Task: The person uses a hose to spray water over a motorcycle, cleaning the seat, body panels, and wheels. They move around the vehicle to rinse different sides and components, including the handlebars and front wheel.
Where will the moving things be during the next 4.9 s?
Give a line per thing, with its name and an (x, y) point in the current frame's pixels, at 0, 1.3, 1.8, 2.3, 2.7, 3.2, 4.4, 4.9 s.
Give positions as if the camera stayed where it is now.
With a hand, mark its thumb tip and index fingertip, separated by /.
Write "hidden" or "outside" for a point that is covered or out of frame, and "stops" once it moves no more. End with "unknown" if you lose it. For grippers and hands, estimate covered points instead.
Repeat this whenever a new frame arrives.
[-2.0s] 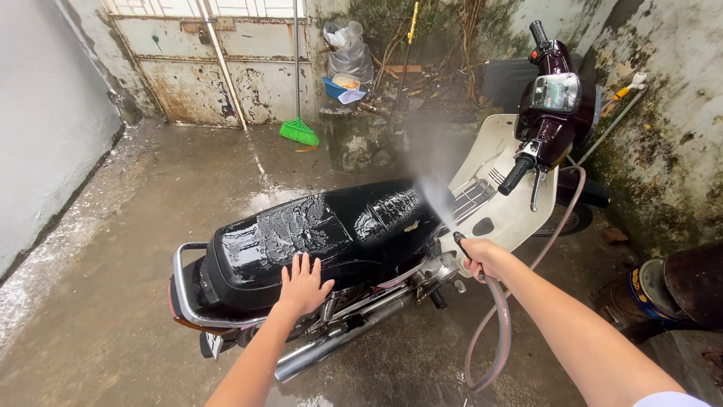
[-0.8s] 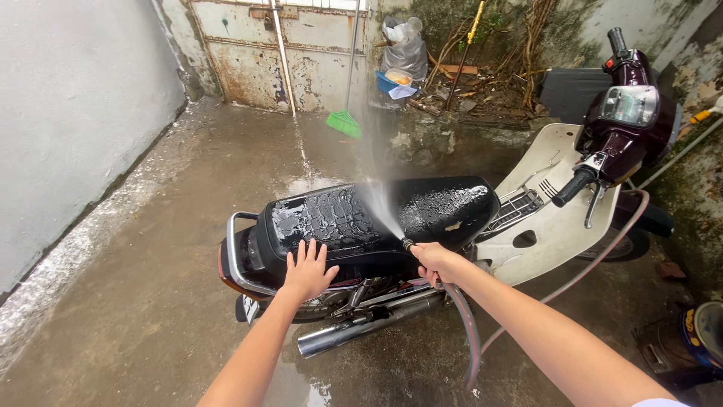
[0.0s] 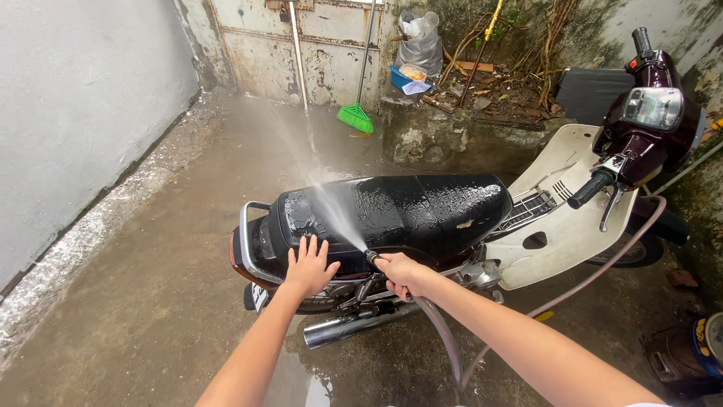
garden hose with black spray nozzle: (377, 260) (468, 251) (522, 296) (563, 325) (577, 354) (531, 371) (461, 353) (430, 353)
left hand: (338, 263)/(325, 244) (359, 269)/(347, 248) (411, 284)/(406, 262) (436, 313)/(432, 286) (462, 375)/(453, 341) (429, 381)/(426, 345) (376, 366)/(373, 331) (367, 360)/(363, 324)
right hand: (377, 260)/(379, 257) (469, 249)/(469, 250) (524, 295)/(521, 299) (568, 324)/(560, 328) (583, 355)/(572, 353) (535, 375)/(527, 365) (462, 357)/(464, 346) (430, 358)/(431, 344)

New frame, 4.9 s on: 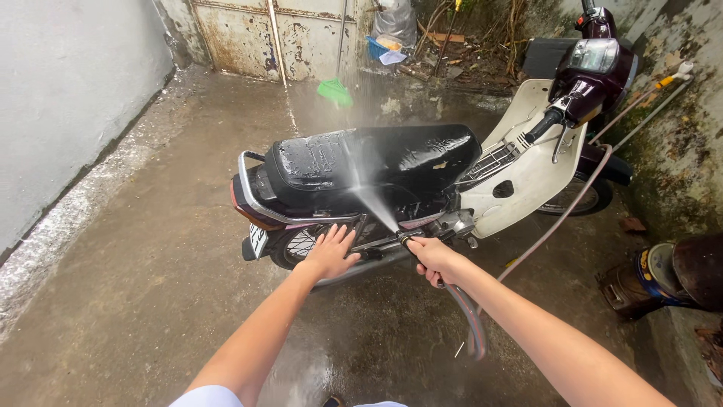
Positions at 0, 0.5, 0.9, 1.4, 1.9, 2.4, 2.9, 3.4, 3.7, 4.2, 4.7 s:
garden hose with black spray nozzle: (409, 243) (359, 245) (324, 240) (311, 238) (371, 254) (428, 265) (477, 275) (504, 296) (531, 297) (542, 294) (550, 273)
left hand: (358, 256)/(354, 234) (325, 256)/(318, 235) (297, 260)/(288, 240) (270, 266)/(261, 246) (311, 267)/(305, 248) (354, 266)/(353, 245) (377, 261)/(378, 241) (418, 264)/(421, 243) (433, 267)/(437, 247) (429, 268)/(432, 247) (413, 258)/(415, 237)
right hand: (409, 243)/(410, 239) (361, 246)/(364, 242) (324, 240)/(329, 237) (310, 239)/(317, 235) (374, 251)/(380, 252) (430, 264)/(434, 266) (480, 276)/(479, 280) (508, 295)/(505, 300) (535, 298)/(531, 303) (545, 295)/(538, 301) (551, 276)/(539, 283)

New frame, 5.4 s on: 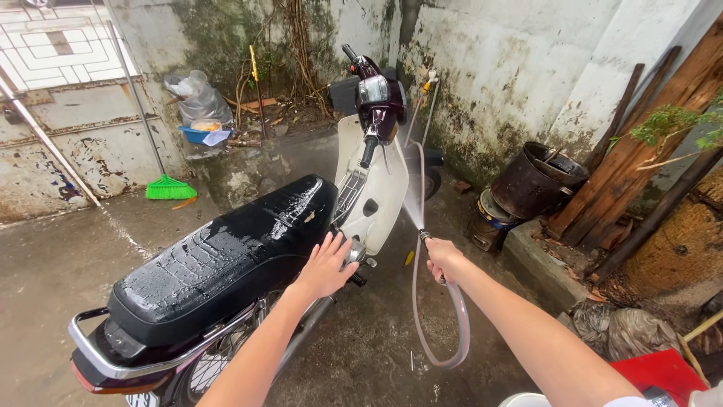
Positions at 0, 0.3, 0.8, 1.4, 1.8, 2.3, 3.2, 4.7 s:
garden hose with black spray nozzle: (427, 240) (427, 235) (430, 234) (429, 257) (429, 271) (423, 292) (422, 310) (447, 282)
left hand: (356, 264)/(351, 242) (353, 269)/(348, 246) (345, 275)/(341, 252) (343, 283)/(338, 260) (338, 288)/(332, 265) (334, 301)/(328, 277) (328, 314)/(321, 290) (344, 308)/(336, 283)
right hand: (431, 241)/(429, 245) (430, 236)/(429, 240) (432, 234)/(430, 238) (431, 257)/(430, 266) (432, 272)/(432, 283) (426, 290)/(427, 303) (424, 308)/(426, 322) (450, 280)/(452, 296)

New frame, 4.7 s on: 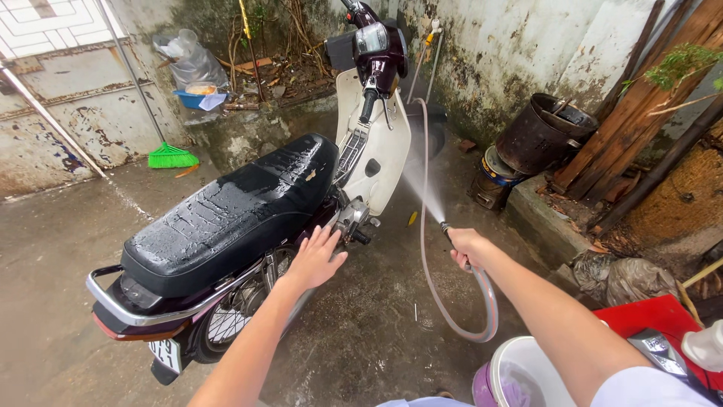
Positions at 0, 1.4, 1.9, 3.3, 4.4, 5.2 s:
garden hose with black spray nozzle: (448, 232) (423, 276) (422, 279) (418, 288) (434, 294) (411, 308)
left hand: (347, 256)/(339, 234) (325, 285)/(317, 265) (323, 286)/(316, 266) (316, 283)/(308, 264) (334, 281)/(328, 261) (298, 319)/(287, 299)
right hand: (451, 230)/(453, 245) (427, 275)/(428, 289) (427, 278)/(430, 292) (420, 284)/(426, 295) (436, 293)/(441, 309) (415, 306)/(424, 320)

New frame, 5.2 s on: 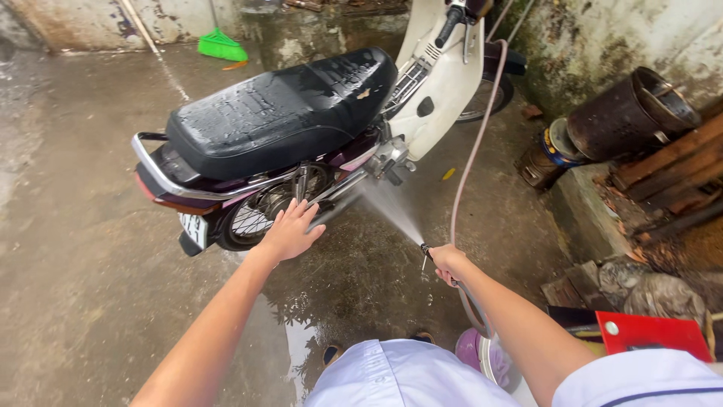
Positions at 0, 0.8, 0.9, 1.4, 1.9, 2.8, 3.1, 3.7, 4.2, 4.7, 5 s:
garden hose with black spray nozzle: (429, 253) (375, 241) (367, 241) (325, 246) (317, 253) (351, 253) (348, 247) (360, 238) (387, 247) (347, 264) (339, 268)
left hand: (324, 228)/(317, 207) (255, 273)/(243, 256) (248, 277)/(234, 259) (242, 286)/(230, 271) (239, 284)/(226, 270) (263, 277)/(253, 263) (260, 271)/(249, 258) (278, 265)/(268, 250) (298, 255)/(290, 241) (258, 278)/(249, 265) (267, 272)/(257, 260)
right hand: (434, 252)/(439, 268) (377, 242)/(382, 246) (369, 243)/(373, 243) (326, 244)/(331, 243) (318, 253)/(323, 250) (354, 253)/(359, 252) (352, 249)/(356, 248) (362, 237)/(367, 237) (393, 247)/(394, 254) (350, 264)/(357, 275) (342, 263)/(347, 267)

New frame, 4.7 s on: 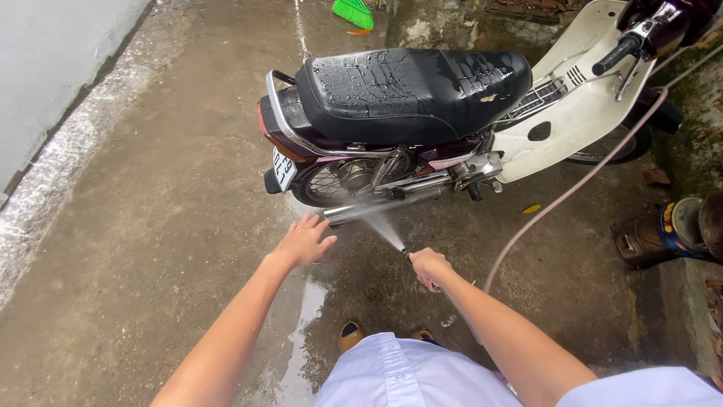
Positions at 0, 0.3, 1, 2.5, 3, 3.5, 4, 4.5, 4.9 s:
garden hose with black spray nozzle: (410, 257) (404, 258) (486, 271) outside outside outside outside outside outside
left hand: (336, 237)/(329, 222) (345, 234)/(337, 220) (436, 231)/(431, 216) (708, 167)/(696, 160) outside/(710, 131) outside outside outside outside
right hand: (413, 258)/(415, 271) (410, 254)/(412, 260) (493, 269)/(489, 274) outside outside outside outside outside outside

